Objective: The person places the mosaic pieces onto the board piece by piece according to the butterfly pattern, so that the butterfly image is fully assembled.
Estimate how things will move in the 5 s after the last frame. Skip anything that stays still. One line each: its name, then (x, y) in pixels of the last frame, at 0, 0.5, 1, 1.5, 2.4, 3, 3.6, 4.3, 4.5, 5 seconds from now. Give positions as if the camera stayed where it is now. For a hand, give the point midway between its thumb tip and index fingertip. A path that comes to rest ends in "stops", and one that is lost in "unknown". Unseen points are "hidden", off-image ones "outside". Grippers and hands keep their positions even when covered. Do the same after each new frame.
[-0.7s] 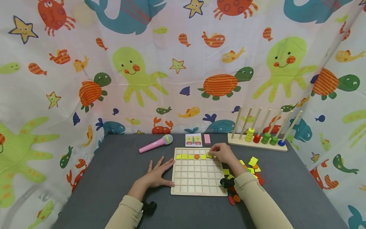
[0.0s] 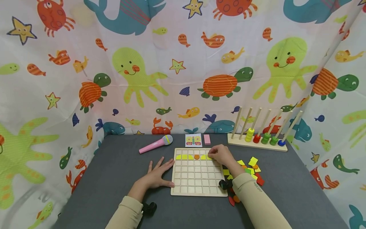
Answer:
yellow square tile: (241, 163) (241, 163) (241, 163) (241, 163) (239, 158) (230, 153) (220, 152) (216, 156) stops
right hand: (209, 154) (215, 151) (226, 152) (238, 157) (237, 159) (229, 152) (220, 150) (216, 154) (216, 155) (221, 156)

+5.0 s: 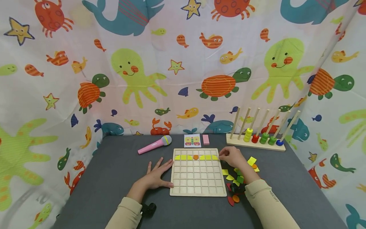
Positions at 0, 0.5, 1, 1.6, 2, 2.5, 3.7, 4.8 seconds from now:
yellow square tile: (225, 172) (225, 172) (225, 172) (225, 161) (217, 158) (203, 157) (178, 161) (177, 163)
right hand: (220, 156) (225, 167) (227, 171) (227, 162) (219, 158) (205, 156) (180, 160) (185, 158)

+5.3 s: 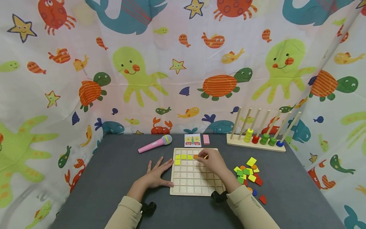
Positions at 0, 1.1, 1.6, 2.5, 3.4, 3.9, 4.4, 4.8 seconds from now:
orange round tile: (242, 167) (242, 167) (242, 167) (242, 166) (238, 162) (223, 159) (210, 156) (197, 157)
right hand: (199, 158) (232, 163) (242, 167) (242, 165) (238, 160) (224, 158) (211, 156) (200, 157)

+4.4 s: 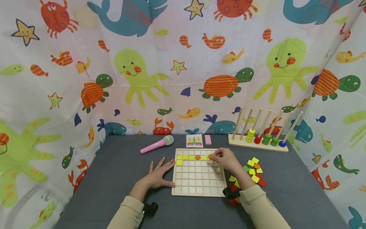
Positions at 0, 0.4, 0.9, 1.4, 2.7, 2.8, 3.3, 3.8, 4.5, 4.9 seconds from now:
orange round tile: (211, 156) (198, 158) (189, 160) (186, 162) stops
yellow square tile: (238, 169) (238, 169) (238, 169) (238, 169) (238, 169) (238, 169) hidden hidden (239, 169) (236, 161)
right hand: (213, 156) (202, 157) (191, 159) (188, 160) (203, 154) (205, 155) (217, 158) (232, 164) (239, 169) (236, 161)

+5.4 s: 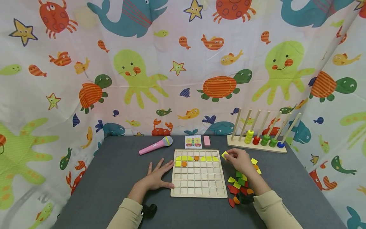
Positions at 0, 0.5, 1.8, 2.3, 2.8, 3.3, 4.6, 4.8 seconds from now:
yellow square tile: (225, 155) (214, 154) (191, 163) stops
right hand: (225, 154) (215, 152) (192, 161) (191, 162) (197, 160) (208, 158) (240, 167) (242, 168)

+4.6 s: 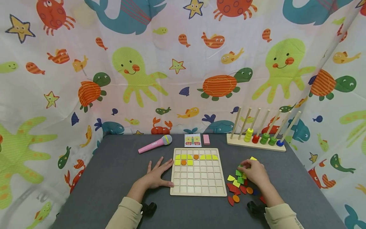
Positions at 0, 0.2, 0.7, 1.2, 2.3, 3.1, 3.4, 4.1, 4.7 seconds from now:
green square tile: (241, 167) (242, 166) (241, 164) (225, 157) (197, 161) stops
right hand: (240, 166) (242, 166) (242, 166) (226, 157) (199, 158) (199, 159) (205, 156) (224, 154) (240, 156)

